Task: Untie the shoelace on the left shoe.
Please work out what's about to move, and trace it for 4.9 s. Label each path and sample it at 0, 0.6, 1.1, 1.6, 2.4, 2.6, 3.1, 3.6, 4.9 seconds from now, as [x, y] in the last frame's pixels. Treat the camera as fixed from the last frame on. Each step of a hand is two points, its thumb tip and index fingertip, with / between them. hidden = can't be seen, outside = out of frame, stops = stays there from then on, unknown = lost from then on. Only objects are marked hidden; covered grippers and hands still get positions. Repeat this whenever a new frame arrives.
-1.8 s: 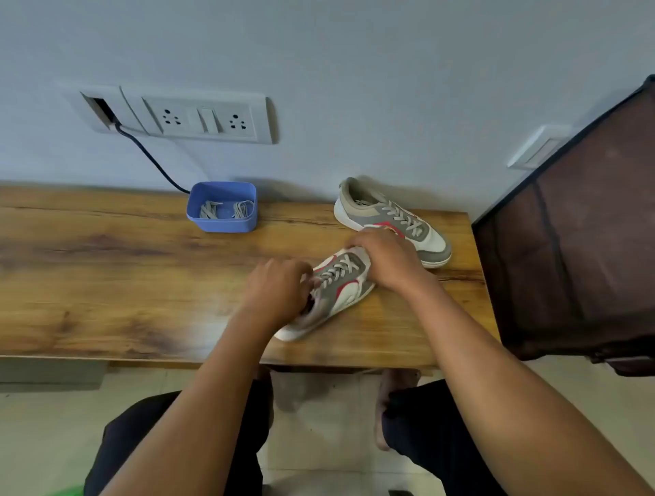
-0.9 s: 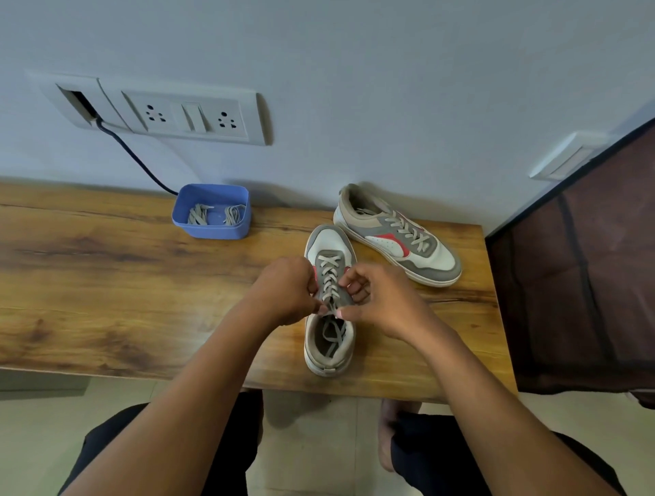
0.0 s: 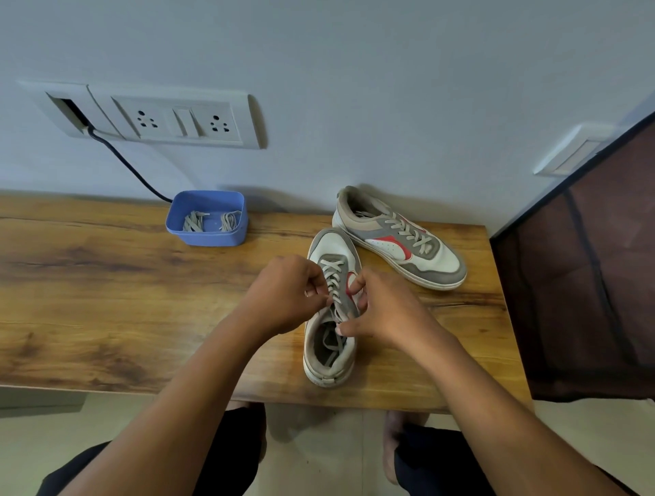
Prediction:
grey and white sneaker with red trim: [332, 306] [345, 349] [349, 344] [350, 335] [335, 333] [335, 331] [336, 340] [334, 342] [331, 345]
off-white shoelace: [333, 297] [353, 338] [354, 339] [354, 327] [342, 327] [339, 324] [339, 330] [336, 331] [330, 339]
left hand: [328, 296]/[325, 296] [340, 325]/[334, 307] [348, 315]/[361, 315] [345, 297]/[344, 299] [344, 311]/[334, 316] [343, 299]/[333, 304] [336, 314]/[325, 320] [333, 315]/[319, 322] [312, 319]/[308, 320]
right hand: [334, 331]/[348, 291] [359, 292]/[350, 273] [371, 323]/[365, 299] [372, 314]/[364, 297] [360, 313]/[357, 294] [358, 298]/[357, 293] [346, 299]/[350, 297] [345, 302]/[349, 297] [333, 305]/[338, 297]

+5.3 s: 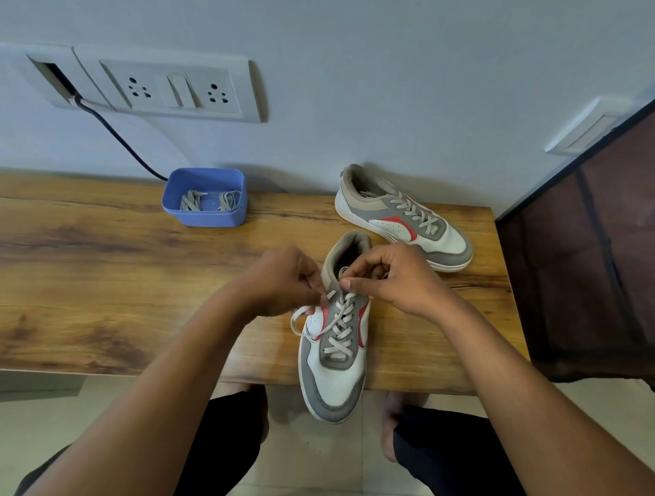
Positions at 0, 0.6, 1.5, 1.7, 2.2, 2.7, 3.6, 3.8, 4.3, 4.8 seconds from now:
grey and white sneaker with red trim: [337, 328] [334, 330] [337, 324] [348, 324] [350, 326] [349, 324] [351, 321] stops
off-white shoelace: [334, 322] [333, 324] [336, 315] [342, 316] [342, 318] [341, 315] [346, 312] stops
left hand: [322, 300]/[317, 299] [325, 300]/[320, 301] [322, 295]/[330, 278] [317, 301]/[315, 283] [327, 268]/[341, 256] [327, 268]/[340, 259] [320, 261]/[341, 256] [320, 260]/[340, 255] stops
right hand: [343, 287]/[344, 281] [347, 288]/[345, 280] [345, 278]/[357, 276] [347, 273]/[359, 278] [343, 288]/[350, 298] [355, 287]/[358, 290] [357, 281]/[359, 279] [353, 286]/[355, 280] [369, 271]/[370, 271] [356, 283]/[358, 280]

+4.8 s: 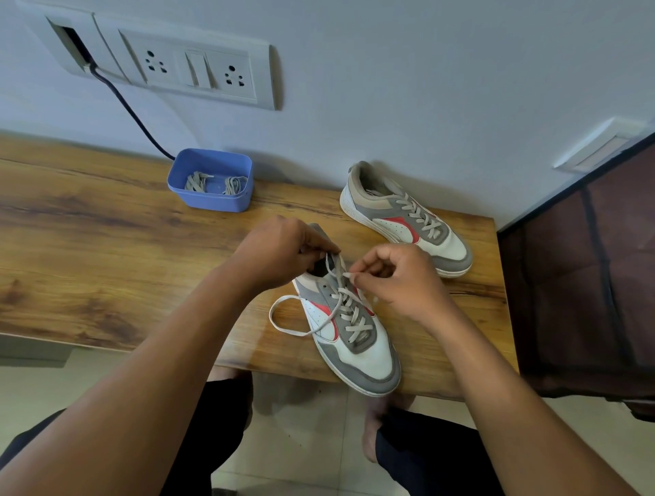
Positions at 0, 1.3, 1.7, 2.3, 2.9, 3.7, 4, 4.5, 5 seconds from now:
grey and white sneaker with red trim: [346, 314] [344, 299] [323, 302] [321, 303] [316, 315] stops
off-white shoelace: [341, 304] [345, 292] [326, 299] [325, 298] [323, 309] [319, 310] stops
left hand: [321, 250]/[341, 245] [328, 244]/[327, 248] [327, 276]/[320, 279] [329, 278]/[316, 285] [320, 293]/[310, 299] [317, 299]/[310, 301] [319, 298]/[309, 302] [308, 299]/[300, 300] [320, 295]/[307, 302]
right hand: [355, 279]/[358, 276] [352, 277]/[346, 259] [340, 285]/[344, 270] [335, 267]/[346, 266] [329, 275]/[336, 274] stops

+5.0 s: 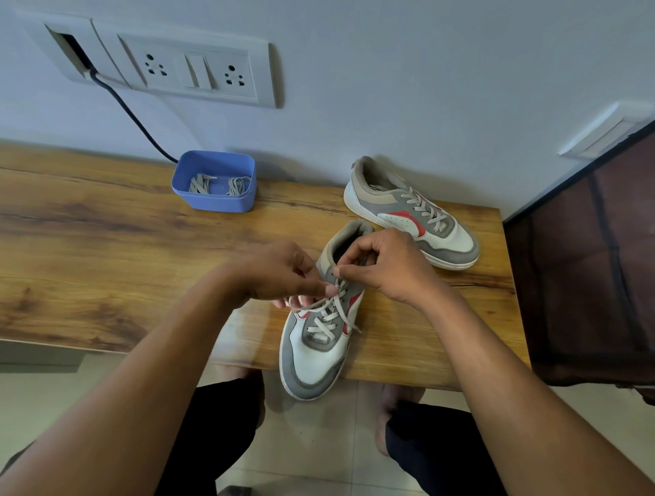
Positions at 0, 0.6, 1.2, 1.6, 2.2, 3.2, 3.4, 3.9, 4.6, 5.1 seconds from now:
grey and white sneaker with red trim: [325, 311] [324, 312] [324, 310] [324, 311] [324, 309] [324, 300] [325, 298] stops
off-white shoelace: [327, 309] [324, 309] [320, 311] [318, 309] [322, 303] [323, 298] [323, 295] [321, 291] [324, 290] [328, 285]
left hand: [329, 292]/[316, 300] [316, 299]/[306, 304] [317, 301]/[306, 306] [306, 299]/[297, 303] [328, 272]/[331, 253] [323, 266]/[339, 249] [323, 263]/[336, 245] stops
right hand: [335, 273]/[343, 269] [337, 273]/[342, 270] [336, 273]/[342, 270] [336, 273]/[342, 269] [341, 261]/[341, 255] [321, 271]/[340, 288] [329, 274]/[341, 290] [329, 274]/[340, 283] [336, 272]/[341, 271] [356, 258]/[359, 258]

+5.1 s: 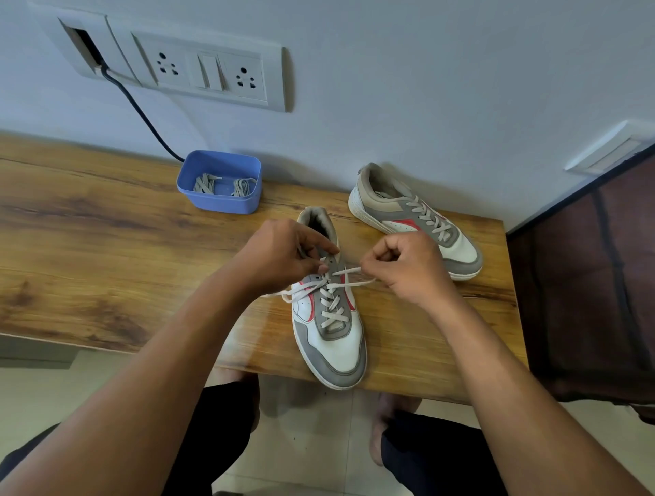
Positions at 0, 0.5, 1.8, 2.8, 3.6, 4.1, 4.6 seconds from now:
left hand: [328, 267]/[337, 248] [328, 268]/[337, 249] [329, 267]/[338, 248] [326, 281]/[312, 285] [328, 291]/[319, 298] [330, 290]/[321, 298] [325, 305]/[311, 309]
right hand: [360, 265]/[363, 265] [343, 276]/[346, 276] [371, 263]/[377, 266] [330, 259]/[337, 253] [332, 261]/[338, 251] stops

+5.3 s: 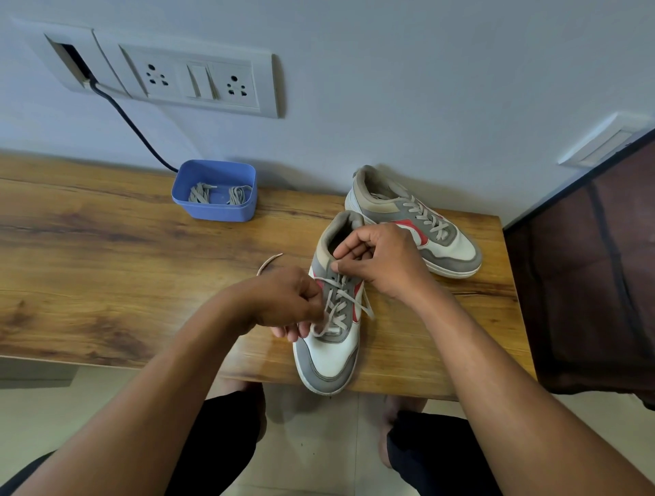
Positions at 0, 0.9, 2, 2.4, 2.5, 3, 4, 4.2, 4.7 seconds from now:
off-white shoelace: [335, 304] [333, 310] [323, 319] [323, 317] [325, 317] [318, 314] [330, 308] stops
left hand: [328, 311]/[313, 322] [322, 307]/[315, 320] [329, 311]/[312, 316] [329, 302]/[313, 308] [335, 305]/[322, 309] [300, 271]/[305, 259] [330, 270]/[337, 255] stops
right hand: [335, 269]/[339, 257] [335, 271]/[338, 259] [335, 272]/[339, 260] [333, 273]/[337, 261] [333, 273]/[337, 260] [334, 272]/[332, 262] [335, 283]/[345, 285] [339, 279]/[354, 290] [341, 280]/[350, 278]

